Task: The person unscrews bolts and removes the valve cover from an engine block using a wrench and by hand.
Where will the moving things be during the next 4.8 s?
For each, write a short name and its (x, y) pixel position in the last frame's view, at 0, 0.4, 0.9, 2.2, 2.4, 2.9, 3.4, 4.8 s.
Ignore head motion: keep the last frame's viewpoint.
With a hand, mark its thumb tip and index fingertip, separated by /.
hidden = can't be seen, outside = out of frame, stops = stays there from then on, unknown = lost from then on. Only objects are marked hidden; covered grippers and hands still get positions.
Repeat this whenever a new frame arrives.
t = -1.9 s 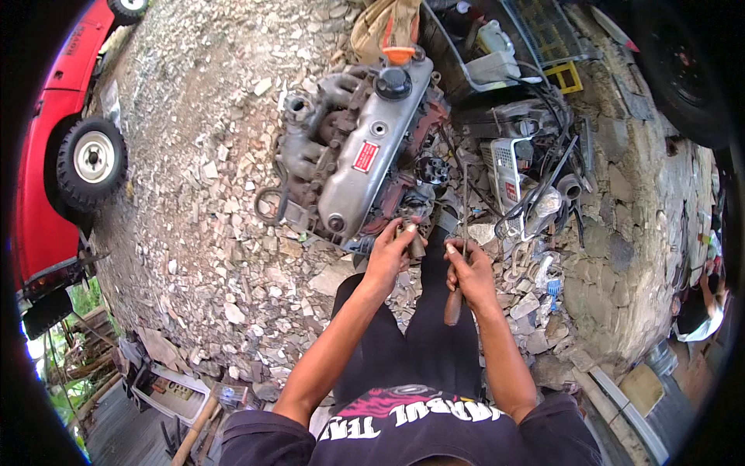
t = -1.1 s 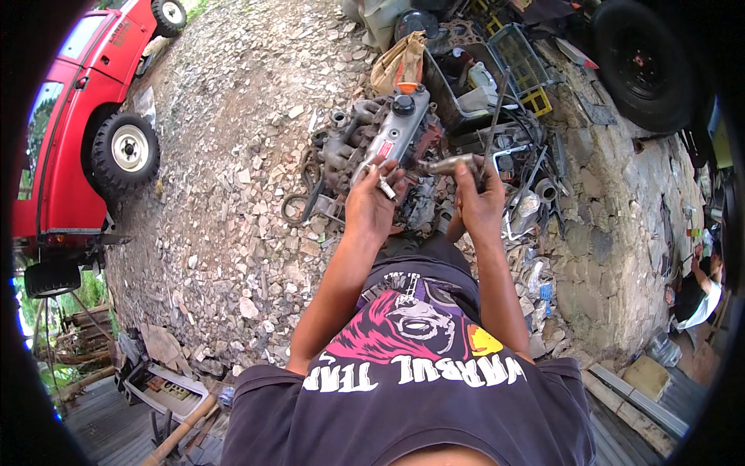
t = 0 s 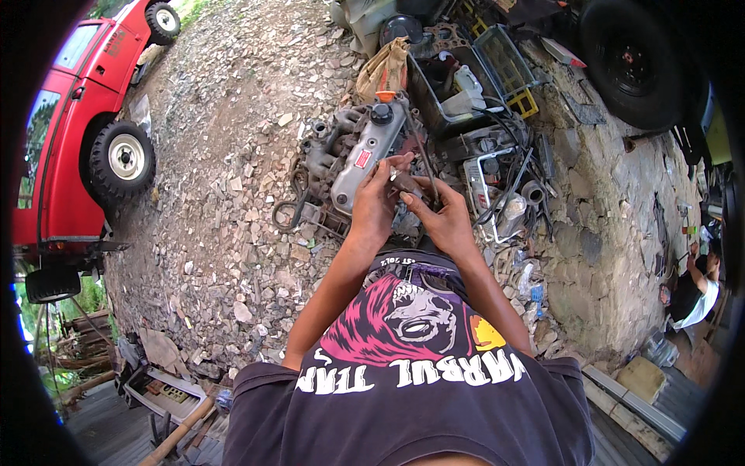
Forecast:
long screwdriver with reddish-brown handle: (428, 174) (435, 181) (449, 189) (411, 136) (404, 132) (404, 133) (421, 134) (350, 141)
tubular metal socket wrench: (407, 183) (412, 186) (430, 186) (407, 143) (401, 141) hidden hidden hidden
left hand: (381, 160)/(401, 160) (392, 174)/(414, 170) (417, 175)/(430, 171) (358, 142)/(349, 140) (358, 143)/(349, 140) (360, 141)/(350, 139) (365, 143)/(356, 140) (317, 213)/(318, 210)
right hand: (407, 195)/(410, 183) (425, 188)/(417, 190) (438, 192)/(431, 189) (405, 140)/(408, 141) (399, 140)/(403, 139) (397, 141)/(409, 135) (416, 140)/(421, 138) (338, 158)/(354, 146)

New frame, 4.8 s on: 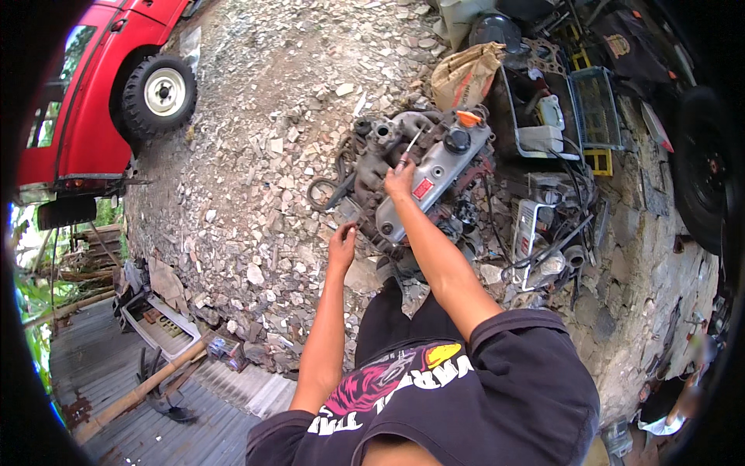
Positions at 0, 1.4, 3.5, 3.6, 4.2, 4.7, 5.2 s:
left hand: (353, 229)/(354, 223) (417, 162)/(411, 161) stops
right hand: (389, 168)/(410, 158) (466, 176)/(473, 162) (472, 160)/(473, 164) (470, 166)/(473, 172) (471, 164)/(474, 163) (474, 158)/(473, 166) (471, 164)/(474, 165)

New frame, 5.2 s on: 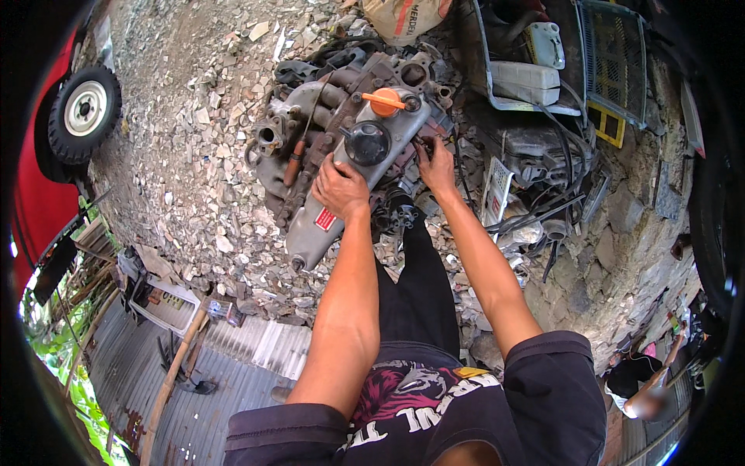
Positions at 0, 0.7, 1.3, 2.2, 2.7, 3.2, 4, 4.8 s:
tubular metal socket wrench: (425, 143) (433, 136) (421, 144) (419, 143) (430, 130) (426, 135) (424, 132) (421, 127)
left hand: (338, 162)/(329, 157) (339, 163)/(331, 156) (336, 162)/(328, 155) (330, 156)/(323, 151) (335, 145)/(328, 144) stops
right hand: (419, 142)/(426, 140) (423, 140)/(429, 144) (414, 147)/(427, 137) (415, 143)/(424, 143) (425, 127)/(429, 128) (420, 133)/(428, 127) (417, 132)/(429, 132) (415, 131)/(426, 125)

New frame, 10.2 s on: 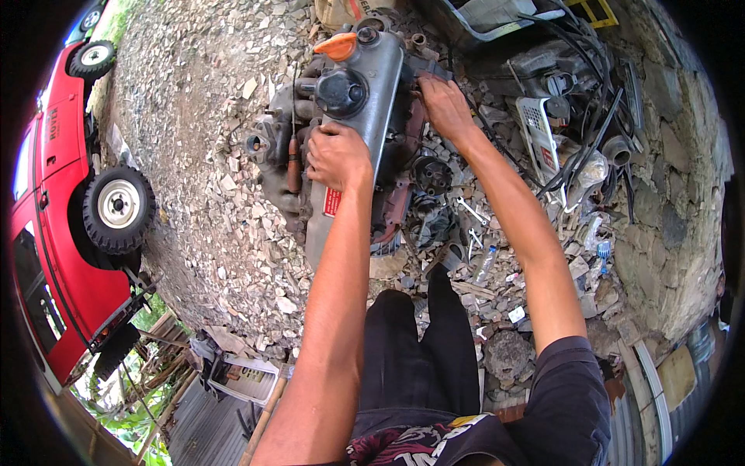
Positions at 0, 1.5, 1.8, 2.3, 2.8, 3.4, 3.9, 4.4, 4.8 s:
long screwdriver with reddish-brown handle: (293, 133) (301, 133) (307, 134) (302, 252) (467, 151) (506, 105) (484, 90) (449, 69) (428, 71)
tubular metal socket wrench: (416, 89) hidden hidden hidden hidden hidden (428, 98) (431, 85) (429, 91)
left hand: (324, 127)/(322, 135) (309, 143)/(293, 143) (319, 160)/(311, 162) (309, 271)/(311, 251) (358, 250)/(365, 238) (407, 112)/(420, 115) (418, 99)/(427, 94) stops
right hand: (424, 95)/(422, 85) (419, 168)/(424, 159) (418, 226)/(424, 214) (336, 297)/(352, 271) (467, 193)/(483, 184) (533, 130)/(537, 113) (529, 102)/(507, 88) (486, 66)/(479, 61) (464, 61)/(457, 57)

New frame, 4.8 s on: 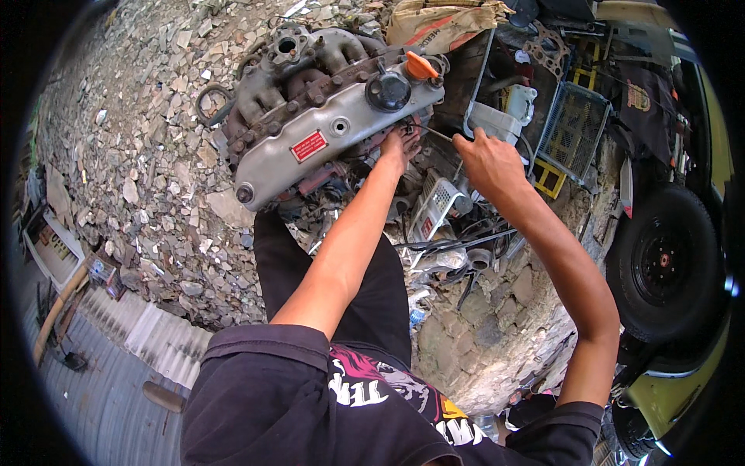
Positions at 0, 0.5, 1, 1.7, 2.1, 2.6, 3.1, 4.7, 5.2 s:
long screwdriver with reddish-brown handle: (451, 140) (447, 138) (437, 130) (441, 87) (446, 86) (451, 84) (453, 85) (444, 91) (448, 89)
left hand: (398, 127)/(408, 128) (400, 127)/(411, 129) (407, 126)/(418, 127) (410, 129)/(420, 132) (371, 84)/(366, 79) (392, 97)/(366, 75) (390, 97)/(366, 76) (387, 100)/(363, 78) (385, 103)/(360, 81)
right hand: (471, 154)/(469, 148) (465, 149)/(464, 143) (449, 139)/(454, 140) (455, 97)/(461, 99) (458, 82)/(461, 85) (465, 86)/(462, 84) (460, 90)/(457, 84) (456, 92)/(460, 82) (458, 97)/(462, 82)

